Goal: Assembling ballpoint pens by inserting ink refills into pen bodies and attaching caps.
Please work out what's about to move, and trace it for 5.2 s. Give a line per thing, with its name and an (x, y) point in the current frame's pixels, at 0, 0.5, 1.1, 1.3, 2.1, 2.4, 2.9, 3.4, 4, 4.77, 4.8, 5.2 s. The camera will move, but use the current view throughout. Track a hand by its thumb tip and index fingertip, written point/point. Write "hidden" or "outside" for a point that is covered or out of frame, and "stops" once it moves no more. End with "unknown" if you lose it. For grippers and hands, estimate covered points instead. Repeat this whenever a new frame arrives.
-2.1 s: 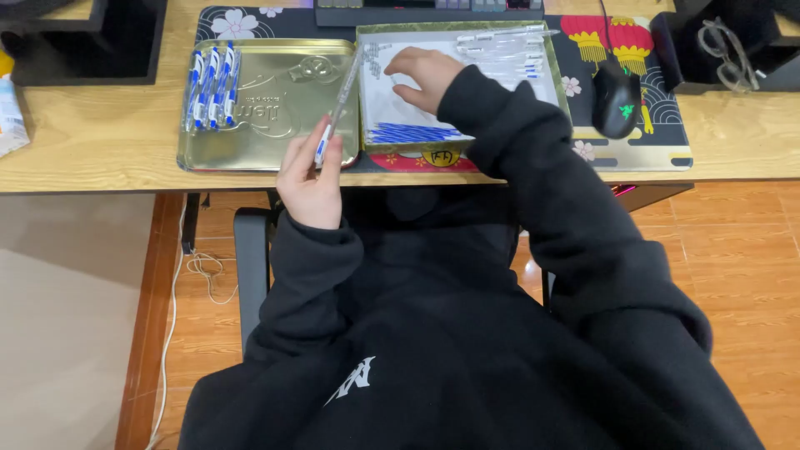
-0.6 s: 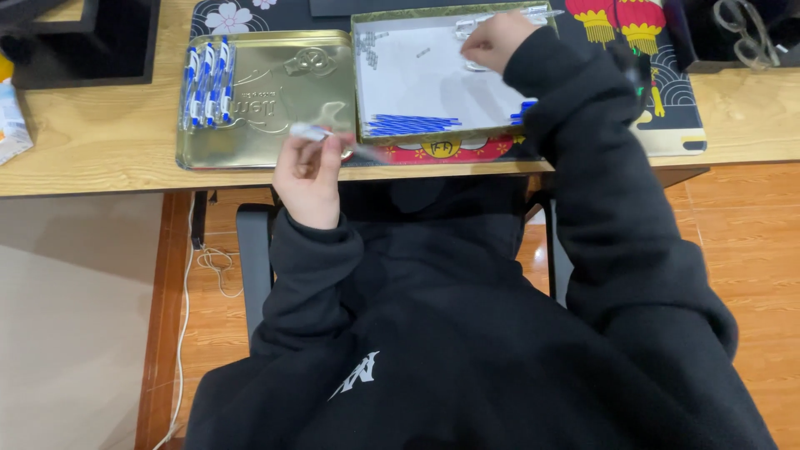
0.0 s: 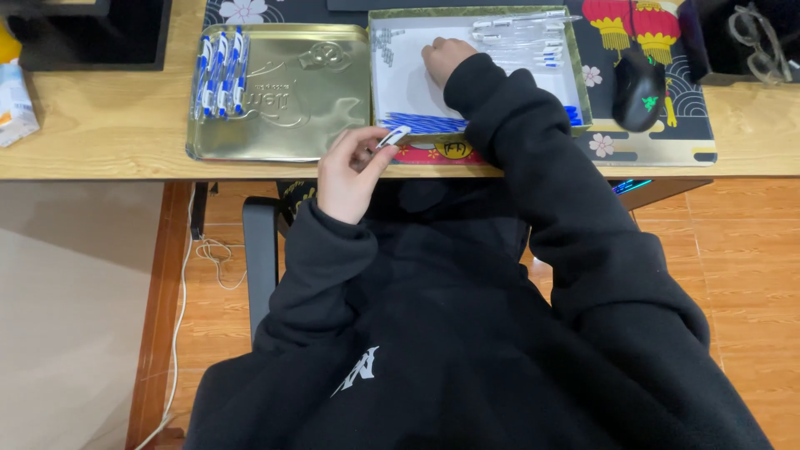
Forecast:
clear pen barrel with white clip: (384, 143) (396, 151) (400, 155) (399, 151) (395, 153) (392, 150) (385, 143) (397, 159) stops
small metal spring: (433, 88) (426, 135) hidden hidden hidden hidden hidden hidden hidden hidden hidden hidden
blue ink refill: hidden hidden hidden hidden (431, 119) (429, 86) (444, 95) (455, 131) (460, 126) hidden hidden hidden
blue pen plunger cap: hidden hidden hidden hidden hidden hidden hidden hidden hidden (549, 110) (548, 112) (544, 84)
left hand: (393, 148)/(387, 134) (404, 154)/(409, 137) (411, 156)/(415, 139) (408, 155)/(411, 135) (407, 153)/(410, 136) (402, 151)/(405, 137) (397, 144)/(395, 131) (414, 156)/(418, 139) (410, 158)/(422, 142) (416, 158)/(417, 138) (415, 158)/(417, 138) (416, 158)/(423, 135)
right hand: (435, 64)/(436, 58) (419, 138)/(417, 129) (423, 145)/(423, 134) (440, 102)/(436, 92) (435, 116)/(440, 116) (441, 91)/(443, 94) (456, 138)/(440, 96) (504, 92)/(449, 127) (508, 90)/(454, 120) (543, 106)/(547, 102) (544, 106)/(546, 105) (543, 82)/(544, 78)

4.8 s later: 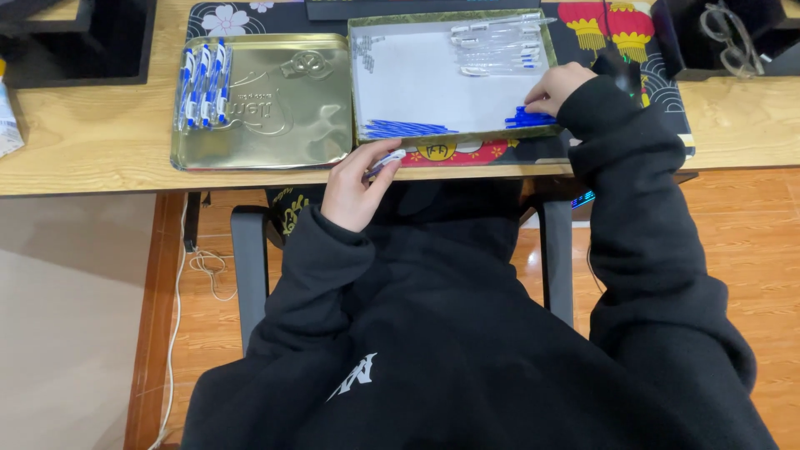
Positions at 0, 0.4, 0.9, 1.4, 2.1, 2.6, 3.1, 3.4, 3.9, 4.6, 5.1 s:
clear pen barrel with white clip: (382, 162) (384, 161) (407, 179) (400, 180) (400, 180) (399, 182) (400, 182) (401, 183) (398, 182) (417, 182) (431, 191)
blue pen plunger cap: (531, 110) (524, 83) (448, 169) (440, 167) (436, 171) (435, 175) (438, 172) (437, 173) (422, 175) (447, 175) (451, 172)
left hand: (397, 160)/(398, 141) (398, 160)/(403, 137) (426, 179)/(431, 164) (424, 177)/(428, 166) (424, 177)/(426, 165) (424, 178)/(426, 168) (423, 177)/(425, 167) (426, 181)/(428, 168) (421, 179)/(416, 165) (425, 184)/(427, 169) (435, 197)/(437, 181)
right hand: (527, 104)/(529, 104) (523, 81)/(524, 77) (449, 172)/(453, 157) (449, 166)/(455, 155) (449, 173)/(453, 163) (440, 178)/(442, 168) (448, 171)/(454, 161) (445, 174)/(452, 166) (426, 182)/(425, 175) (447, 177)/(439, 165) (461, 185)/(443, 190)

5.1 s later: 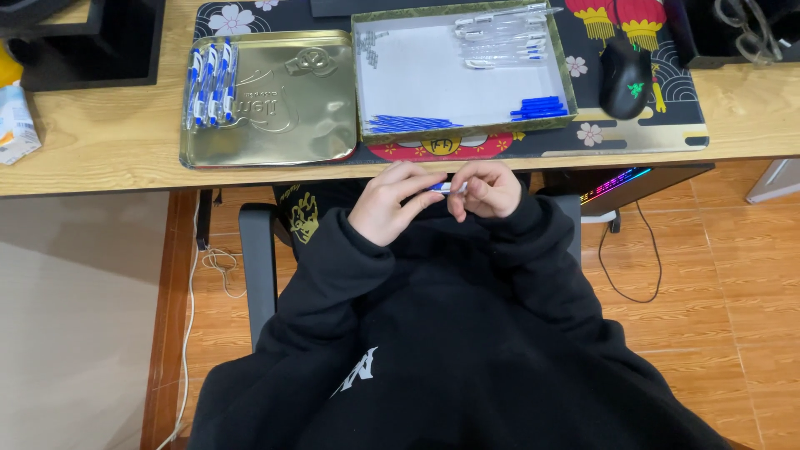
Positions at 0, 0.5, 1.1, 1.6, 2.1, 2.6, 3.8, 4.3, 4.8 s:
clear pen barrel with white clip: (438, 188) (430, 175) (418, 165) (284, 86) (247, 58) (243, 50) (230, 81) stops
clear pen barrel with white clip: hidden hidden hidden hidden hidden hidden (376, 77) (266, 130) (311, 132)
left hand: (441, 194)/(444, 178) (426, 178)/(432, 167) (407, 168)/(412, 155) (266, 103)/(290, 99) (248, 81)/(251, 83) (253, 64)/(244, 67) (385, 79)/(386, 60) (286, 123)/(303, 120) (321, 128)/(329, 122)
right hand: (468, 182)/(450, 187) (481, 155)/(440, 151) (487, 150)/(449, 137) (475, 153)/(452, 147) (475, 155)/(453, 143) (480, 154)/(460, 153) (389, 100)/(383, 89) (403, 47)/(400, 35) (397, 44)/(406, 40)

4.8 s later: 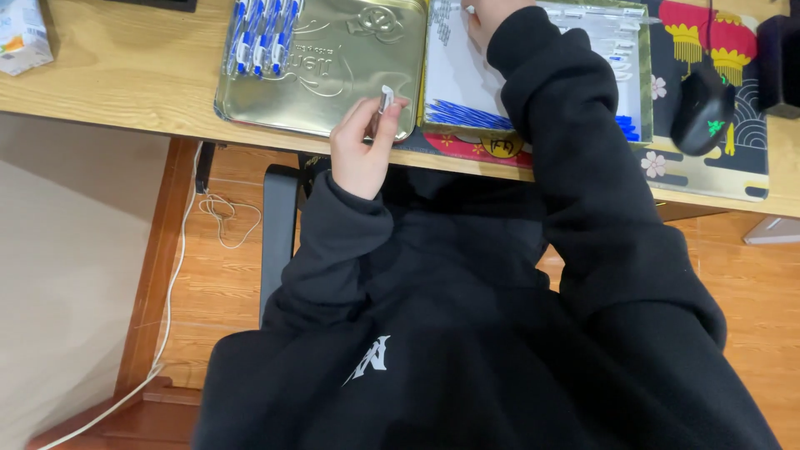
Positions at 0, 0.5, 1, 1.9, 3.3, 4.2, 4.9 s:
clear pen barrel with white clip: (382, 108) (408, 121) (448, 136) (463, 155) (453, 141) stops
small metal spring: (471, 9) (479, 22) (511, 82) (494, 144) hidden hidden hidden
blue ink refill: hidden hidden hidden hidden (467, 113) (514, 131) (492, 136)
left hand: (395, 105)/(404, 101) (421, 124)/(426, 102) (469, 144)/(466, 128) (481, 156)/(486, 140) (467, 145)/(469, 128) (463, 143)/(453, 103) (468, 146)/(460, 115)
right hand: (468, 16)/(478, 13) (474, 28)/(482, 32) (513, 89)/(508, 86) (485, 148)/(490, 136) (475, 108)/(482, 106) (524, 132)/(516, 126) (592, 77)/(596, 79)

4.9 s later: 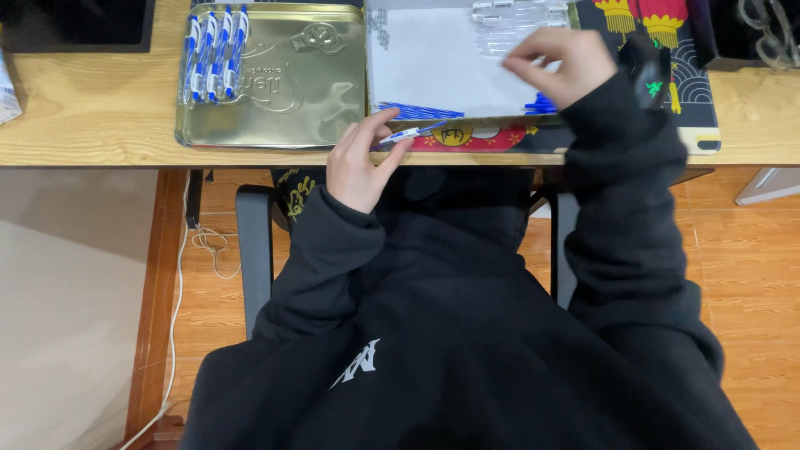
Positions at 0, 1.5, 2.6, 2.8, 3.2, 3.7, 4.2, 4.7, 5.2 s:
clear pen barrel with white clip: (392, 139) (409, 149) (409, 154) (410, 155) stops
blue pen plunger cap: hidden (463, 125) (448, 143) (448, 146) (447, 157) (445, 155) stops
left hand: (407, 140)/(394, 112) (425, 151)/(424, 134) (427, 154)/(428, 138) (428, 154)/(430, 141) (434, 159)/(437, 151) (432, 160)/(432, 152) (432, 159)/(431, 152) (426, 154)/(425, 148) (428, 156)/(425, 148)
right hand: (516, 60)/(522, 62) (459, 126)/(462, 113) (438, 149)/(439, 138) (442, 152)/(438, 141) (448, 158)/(440, 147) (446, 156)/(437, 147) (445, 156)/(437, 144) (434, 162)/(432, 134) (436, 163)/(433, 138)

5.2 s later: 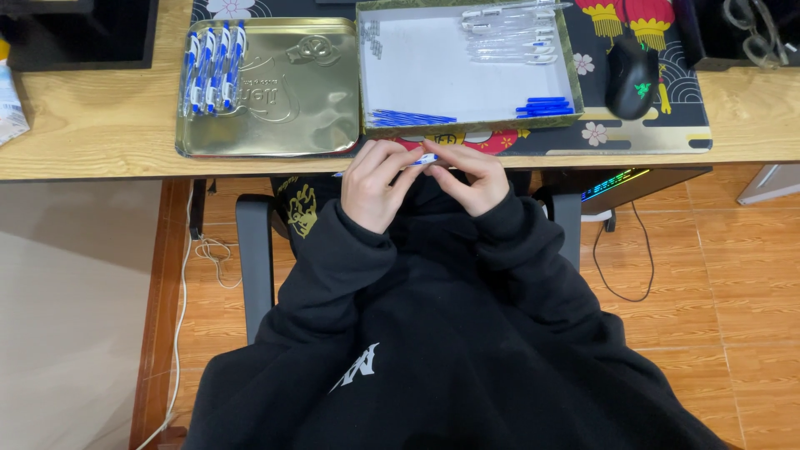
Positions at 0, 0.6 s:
clear pen barrel with white clip: (404, 165) (429, 166)
left hand: (424, 160)/(421, 153) (432, 167)/(444, 152)
right hand: (432, 167)/(429, 143) (458, 157)/(449, 146)

